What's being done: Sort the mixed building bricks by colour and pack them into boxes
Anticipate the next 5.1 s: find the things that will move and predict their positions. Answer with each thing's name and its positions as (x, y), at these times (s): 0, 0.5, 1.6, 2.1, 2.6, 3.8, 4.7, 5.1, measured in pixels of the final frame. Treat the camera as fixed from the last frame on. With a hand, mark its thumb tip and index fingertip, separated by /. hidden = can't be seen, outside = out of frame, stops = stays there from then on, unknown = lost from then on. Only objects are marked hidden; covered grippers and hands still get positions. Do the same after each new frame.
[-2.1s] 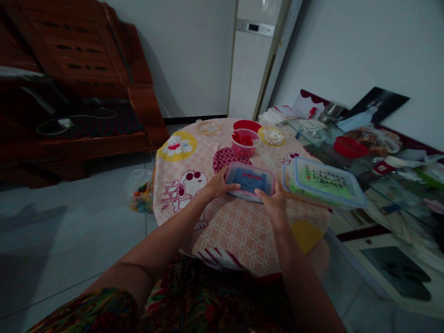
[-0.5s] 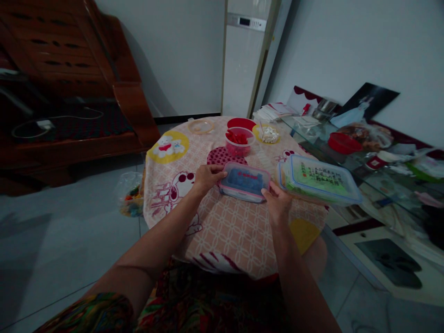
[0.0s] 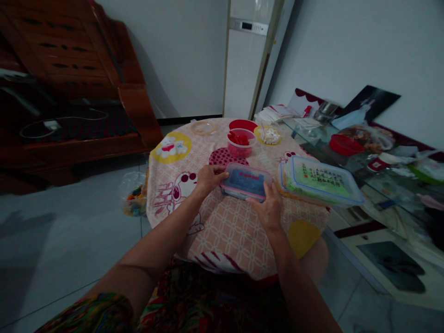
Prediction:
pink-lidded box of blue bricks: (246, 182) (245, 182) (244, 171) (280, 141) (290, 151) (286, 153) stops
clear box of white bricks: (269, 136) (269, 136) (269, 136) (269, 136) (269, 136) hidden (245, 181) (245, 192)
left hand: (227, 174)/(226, 170) (228, 175)/(226, 171) (228, 167)/(225, 165) (269, 138)/(262, 138) (280, 147)/(277, 148) (269, 129)/(268, 128) (234, 171)/(229, 169) (219, 166)/(224, 168)
right hand: (248, 194)/(262, 181) (255, 195)/(266, 182) (273, 190)/(267, 182) (267, 192)/(260, 190) (263, 194)/(256, 192) (258, 195)/(252, 194) unknown

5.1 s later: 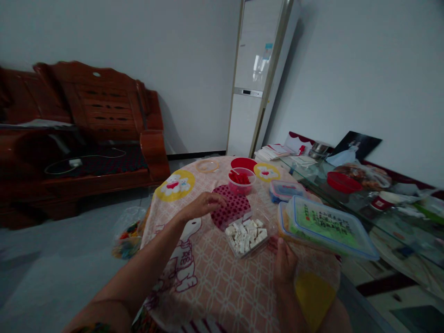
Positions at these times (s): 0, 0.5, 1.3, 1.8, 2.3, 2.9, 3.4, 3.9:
round clear lid with orange rim: (208, 166) (208, 166) (211, 175) (220, 172) (231, 174) (241, 176) stops
clear rectangular lid: hidden hidden hidden hidden hidden hidden (209, 173) (232, 205)
left hand: (221, 207)/(225, 208) (218, 180)/(218, 176) (213, 184)/(214, 174) (209, 160)/(204, 154) unknown

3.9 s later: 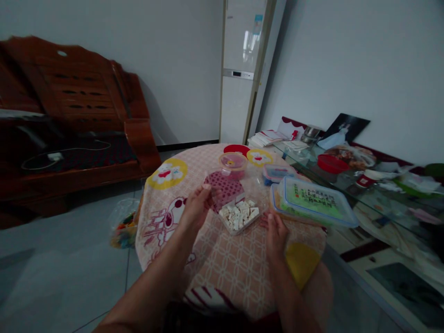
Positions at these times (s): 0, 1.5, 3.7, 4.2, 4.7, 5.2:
clear rectangular lid: (224, 188) (238, 213) stops
left hand: (211, 185)/(209, 190) (218, 201)/(219, 197) (220, 202)/(220, 197) (220, 221)/(217, 204) stops

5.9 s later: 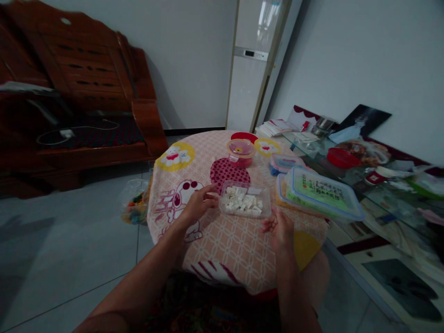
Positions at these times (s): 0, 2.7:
right hand: (277, 208)/(269, 209) (266, 210)/(265, 207)

